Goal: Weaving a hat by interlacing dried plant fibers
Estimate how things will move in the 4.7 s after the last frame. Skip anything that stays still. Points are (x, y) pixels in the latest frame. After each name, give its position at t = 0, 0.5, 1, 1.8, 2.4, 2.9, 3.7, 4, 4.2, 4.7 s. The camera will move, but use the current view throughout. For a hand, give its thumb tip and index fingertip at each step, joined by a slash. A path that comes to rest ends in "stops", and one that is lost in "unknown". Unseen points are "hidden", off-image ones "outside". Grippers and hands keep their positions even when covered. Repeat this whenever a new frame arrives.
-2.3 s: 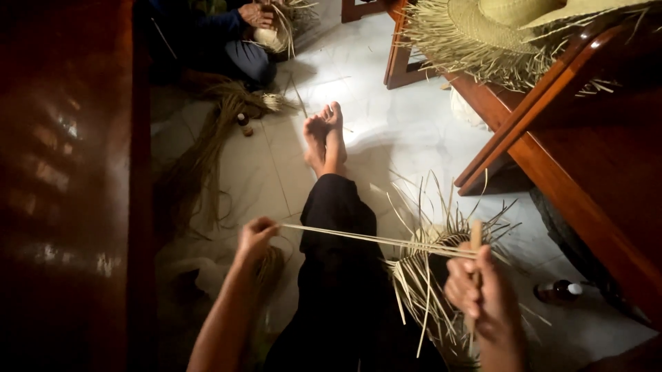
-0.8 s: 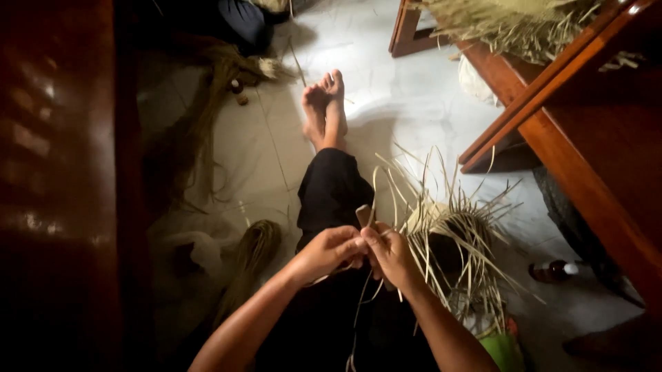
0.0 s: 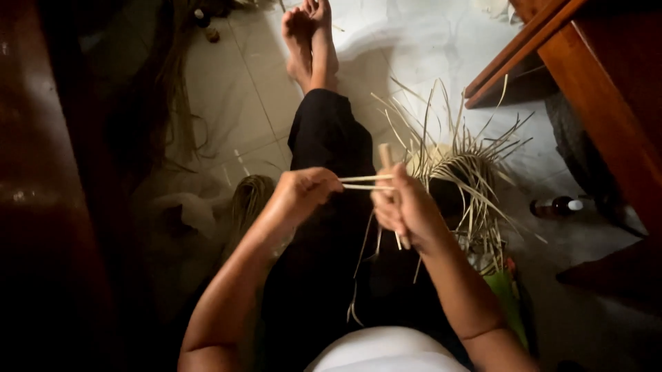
flat wooden scraper stick: (394, 194) (539, 188) (380, 198) (359, 195) (459, 201) (618, 253) hidden hidden hidden hidden
long dried fiber strip: (360, 178) (384, 157) (315, 121) (361, 174) (355, 172) (237, 127) (387, 224) (391, 231) (386, 231) (386, 255)
long dried fiber strip: (360, 187) (384, 167) (315, 127) (373, 175) (355, 177) (200, 176) (373, 232) (381, 232) (376, 240) (429, 262)
left hand: (329, 189)/(338, 188) (230, 155)/(235, 151) (265, 146)/(265, 141) (352, 200)/(356, 212) (250, 174)/(255, 193) (130, 173)/(102, 168) (373, 306)/(366, 299) (390, 290)/(385, 285) (397, 293)/(393, 280) (351, 284)/(354, 281)
right hand: (397, 156)/(384, 191) (569, 162)/(526, 183) (391, 192)/(387, 199) (359, 179)/(355, 212) (476, 169)/(463, 200) (632, 252)/(614, 252) (477, 272)/(481, 281) (401, 264)/(396, 261) (391, 275)/(387, 271) (573, 231)/(569, 225)

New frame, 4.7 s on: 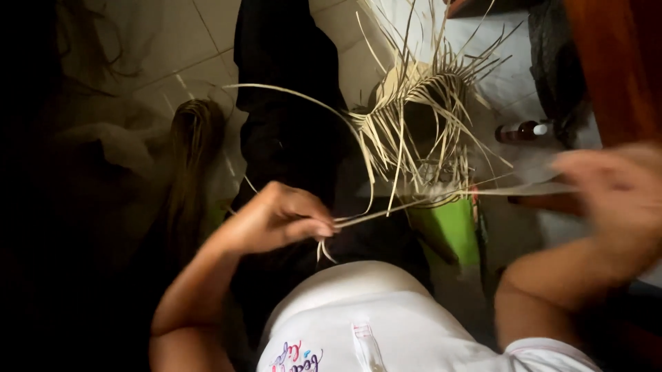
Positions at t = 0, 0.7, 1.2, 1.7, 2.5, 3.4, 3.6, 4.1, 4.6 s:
partly woven straw hat: (419, 101) (402, 107) (397, 105) (395, 108) (399, 106) (403, 116) (409, 120) (404, 113) (403, 101)
long dried fiber strip: (414, 204) (290, 153) (355, 167) (343, 134) hidden hidden hidden hidden hidden
left hand: (328, 236)/(332, 231) (372, 153)/(369, 149) (353, 146)/(350, 143) (330, 130)/(326, 124) (351, 129)/(356, 119) (357, 130)/(359, 129) (351, 125)/(352, 130) (345, 116)/(331, 111) (355, 129)/(353, 124)
right hand: (565, 163)/(561, 157) (378, 154)/(384, 153) (391, 152)/(391, 132) (404, 142)/(402, 138) (380, 131)/(381, 134) (369, 129)/(374, 125) (372, 133)/(374, 131) (382, 123)/(387, 124) (371, 125)/(375, 126)

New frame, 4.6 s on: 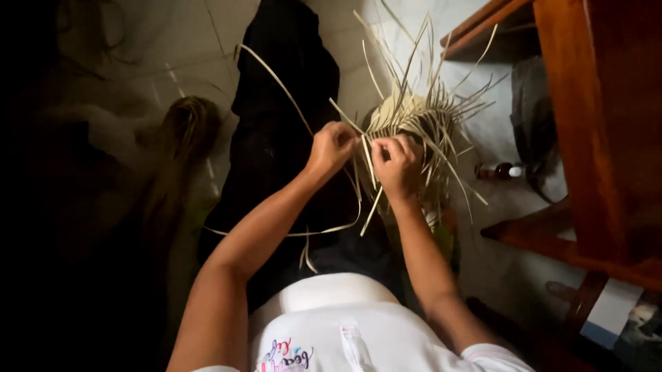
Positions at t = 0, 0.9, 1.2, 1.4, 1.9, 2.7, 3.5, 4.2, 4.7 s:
left hand: (355, 145)/(354, 140) (362, 144)/(365, 147) (365, 142)/(363, 140) (362, 142)/(362, 138) (354, 142)/(354, 138) (356, 138)/(355, 125) (354, 131)/(354, 132) (355, 131)/(357, 133) (359, 137)/(361, 125)
right hand: (373, 143)/(377, 145) (429, 125)/(435, 128) (425, 139)/(431, 143) (393, 157)/(399, 150) (353, 135)/(371, 121) (361, 132)/(369, 129) (361, 122)/(364, 116) (361, 121)/(365, 121) (362, 110)/(363, 115)

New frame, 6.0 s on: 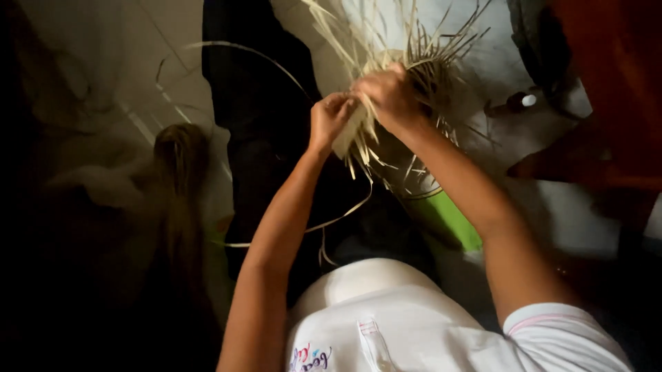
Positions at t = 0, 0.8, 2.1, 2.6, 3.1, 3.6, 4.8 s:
partly woven straw hat: (398, 87) (406, 88) (411, 87) (414, 93) (406, 90) (397, 83) (393, 87)
left hand: (349, 105)/(350, 101) (356, 107)/(361, 104) (365, 103)/(369, 103) (365, 109)/(368, 103) (365, 106)/(370, 102) (366, 104)/(368, 98) (370, 102)/(368, 94)
right hand: (354, 86)/(353, 91) (365, 103)/(362, 102) (378, 105)/(373, 108) (378, 99)/(384, 93) (387, 99)/(385, 93) (379, 106)/(375, 106) (378, 90)/(376, 88)

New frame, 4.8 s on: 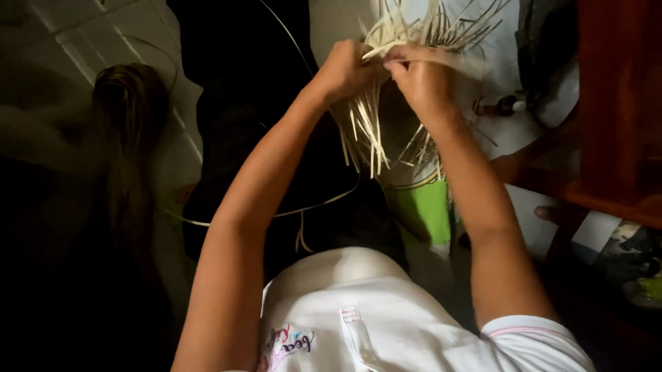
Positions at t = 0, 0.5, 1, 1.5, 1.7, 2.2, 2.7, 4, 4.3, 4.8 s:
partly woven straw hat: (408, 60) (399, 62) (397, 60) (402, 62) (402, 61) (405, 61) (405, 60) (367, 66) (358, 66) (350, 68)
left hand: (379, 71)/(377, 62) (375, 70)/(372, 71) (378, 73)/(377, 70) (386, 68)/(383, 64) (384, 65)/(376, 61) (390, 64)/(378, 47) (383, 63)/(366, 65) (315, 97)/(311, 81) (307, 95)/(306, 86) (253, 79)/(253, 80)
right hand: (392, 59)/(391, 56) (388, 72)/(377, 78) (373, 108)/(385, 104) (392, 92)/(394, 110) (388, 100)/(394, 119) (440, 146)/(435, 139) (452, 165)/(442, 170) (338, 83)/(343, 75) (329, 82)/(331, 80) (333, 86)/(333, 78)

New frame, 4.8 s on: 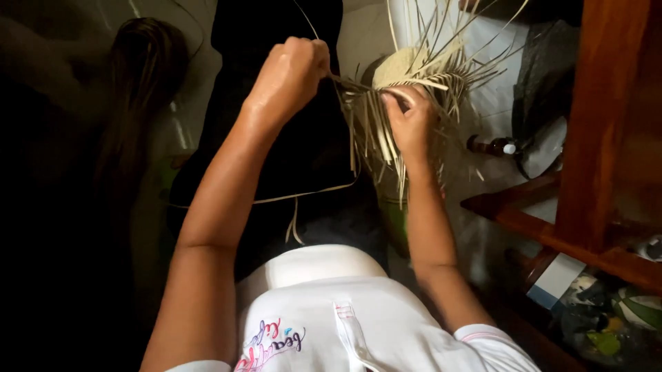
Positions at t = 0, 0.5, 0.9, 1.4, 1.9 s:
partly woven straw hat: (410, 85) (410, 83) (413, 83) (418, 85) (427, 83)
left hand: (320, 69)/(319, 71) (351, 103)/(357, 96) (363, 90)/(370, 83) (369, 90)/(370, 91) (374, 90)/(373, 88)
right hand: (385, 96)/(388, 90) (377, 100)/(380, 102) (380, 98)/(380, 97) (488, 93)/(487, 94) (416, 95)/(429, 96)

